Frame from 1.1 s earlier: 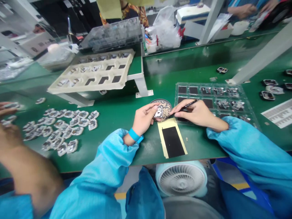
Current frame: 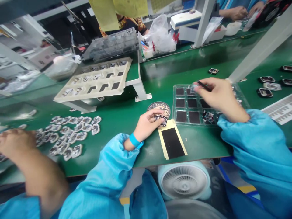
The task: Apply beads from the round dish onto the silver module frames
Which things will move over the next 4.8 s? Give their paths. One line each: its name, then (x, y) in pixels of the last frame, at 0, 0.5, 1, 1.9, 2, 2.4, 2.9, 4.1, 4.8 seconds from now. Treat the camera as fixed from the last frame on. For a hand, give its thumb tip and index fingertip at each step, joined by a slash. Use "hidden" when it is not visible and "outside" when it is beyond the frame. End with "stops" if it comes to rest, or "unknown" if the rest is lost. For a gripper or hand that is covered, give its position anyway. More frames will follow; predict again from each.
black tweezers: (204, 86) (176, 114) (176, 112) (177, 110) (177, 110) (177, 110) (176, 112) (177, 115) (169, 106)
black and silver module frame: (161, 120) (162, 117) (163, 117) (164, 114) (164, 114) (164, 115) (165, 116) (164, 118) (139, 104)
small silver circuit module: (195, 88) (164, 117) (165, 116) (166, 114) (165, 114) (165, 115) (166, 117) (164, 118) (138, 104)
left hand: (166, 120)/(163, 113) (159, 111)/(162, 111) (158, 111)/(161, 110) (165, 120)/(163, 109) (165, 120)/(163, 109) (166, 120)/(163, 110) (167, 119)/(165, 113) (165, 120)/(166, 116) (137, 105)/(138, 107)
right hand: (195, 87)/(194, 84) (167, 119)/(171, 123) (167, 117)/(170, 121) (168, 118)/(169, 111) (168, 118)/(169, 112) (168, 119)/(168, 112) (167, 120)/(171, 118) (170, 118)/(168, 116) (167, 109)/(167, 108)

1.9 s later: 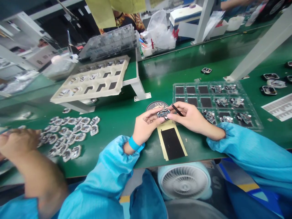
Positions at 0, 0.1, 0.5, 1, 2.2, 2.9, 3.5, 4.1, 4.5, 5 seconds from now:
black tweezers: (177, 110) (177, 110) (176, 110) (175, 113) (177, 115) (169, 106) (191, 103) (180, 115) (180, 111) (171, 116)
black and silver module frame: (163, 114) (164, 114) (163, 115) (164, 116) (163, 118) (137, 104) (116, 96) stops
black and silver module frame: (206, 71) (206, 71) (206, 71) (206, 71) (206, 71) (206, 71) (206, 71) (192, 71) (171, 82) (150, 117)
small silver circuit module: (165, 114) (164, 115) (164, 116) (165, 117) (163, 119) (137, 104) hidden hidden hidden hidden
left hand: (164, 120)/(162, 109) (164, 121)/(162, 110) (165, 121)/(162, 110) (166, 120)/(165, 113) (165, 120)/(165, 117) (136, 105)/(137, 107) (141, 107)/(145, 107) (188, 79)/(190, 74) (172, 89)/(169, 80) (160, 112)/(156, 109)
right hand: (167, 119)/(168, 111) (167, 119)/(169, 112) (167, 120)/(168, 112) (166, 120)/(171, 118) (169, 119)/(168, 117) (167, 109)/(167, 108) (186, 101)/(189, 111) (186, 124)/(192, 125) (175, 121)/(173, 116) (166, 124)/(165, 120)

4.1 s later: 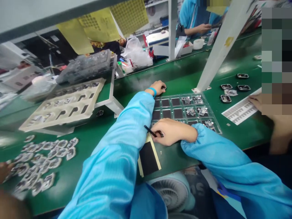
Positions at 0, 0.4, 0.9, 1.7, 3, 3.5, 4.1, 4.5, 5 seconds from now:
black tweezers: (150, 131) (150, 127) (145, 132) (151, 126) (151, 129) (150, 127) (150, 125) (149, 128) (154, 116)
black and silver module frame: (163, 88) (133, 106) (112, 141) (116, 140) (116, 140) (115, 140) (114, 141) (116, 145) (118, 142)
left hand: (165, 93)/(166, 88) (145, 105)/(142, 98) (133, 129)/(132, 126) (135, 131)/(135, 126) (135, 134)/(136, 127) (135, 133)/(135, 127) (135, 133)/(134, 125) (138, 138)/(138, 129) (138, 137)/(139, 125)
right hand: (156, 139)/(161, 139) (145, 137)/(145, 132) (140, 140)/(141, 135) (142, 131)/(142, 128) (143, 135)/(142, 131) (142, 133)/(142, 130) (144, 133)/(145, 129) (141, 134)/(140, 131) (150, 111)/(152, 117)

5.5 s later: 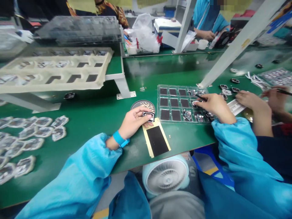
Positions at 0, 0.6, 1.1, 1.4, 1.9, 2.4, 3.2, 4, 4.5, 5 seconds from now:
black tweezers: (202, 98) (164, 97) (162, 105) (160, 106) (163, 103) (162, 105) (163, 104) (161, 104) (158, 108) (160, 105)
black and silver module frame: (148, 117) (146, 115) (144, 113) (145, 112) (146, 110) (148, 111) stops
small silver circuit module: (195, 103) (152, 107) (150, 113) stops
left hand: (153, 116)/(150, 112) (148, 111)/(149, 108) (145, 105)/(145, 108) (140, 106)/(146, 106) (148, 116)/(147, 104) (150, 117)/(148, 102) (151, 119)/(148, 103) (150, 116)/(149, 104) (152, 117)/(151, 107) (154, 115)/(150, 110)
right hand: (195, 103)/(199, 101) (154, 104)/(153, 100) (153, 114)/(155, 114) (151, 113)/(153, 115) (153, 111)/(156, 113) (153, 111)/(155, 113) (153, 111)/(156, 113) (152, 110)/(155, 114) (151, 116)/(151, 112) (152, 114)/(156, 113)

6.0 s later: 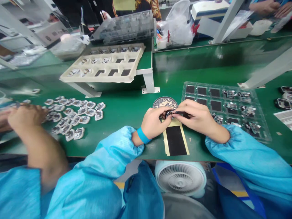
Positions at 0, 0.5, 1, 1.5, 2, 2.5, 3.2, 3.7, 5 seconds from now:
black tweezers: (181, 113) (173, 101) (181, 110) (181, 111) (182, 110) (178, 111) (179, 112) (181, 112) hidden
black and silver module frame: (168, 114) (146, 97) (122, 89) hidden hidden hidden hidden hidden (101, 88)
small silver circuit module: (169, 114) (148, 97) hidden hidden hidden hidden hidden hidden hidden
left hand: (170, 116)/(172, 110) (147, 99)/(147, 100) (127, 90)/(123, 86) (144, 102)/(141, 95) (136, 95)/(139, 92) (137, 90)/(139, 89) (146, 92)/(146, 90) (146, 94)/(146, 90) (150, 96)/(147, 89)
right hand: (177, 116)/(173, 112) (173, 105)/(173, 103) (175, 113)/(176, 109) (174, 115)/(175, 111) (175, 113)/(177, 109) (173, 116)/(174, 113) stops

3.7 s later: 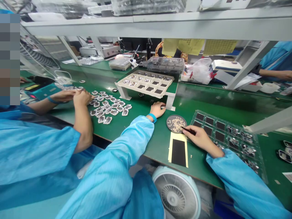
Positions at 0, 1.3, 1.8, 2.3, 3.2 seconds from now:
left hand: (165, 108)/(165, 106) (167, 111)/(166, 106) (167, 114)/(167, 106) (168, 113)/(167, 105) (173, 115)/(169, 106)

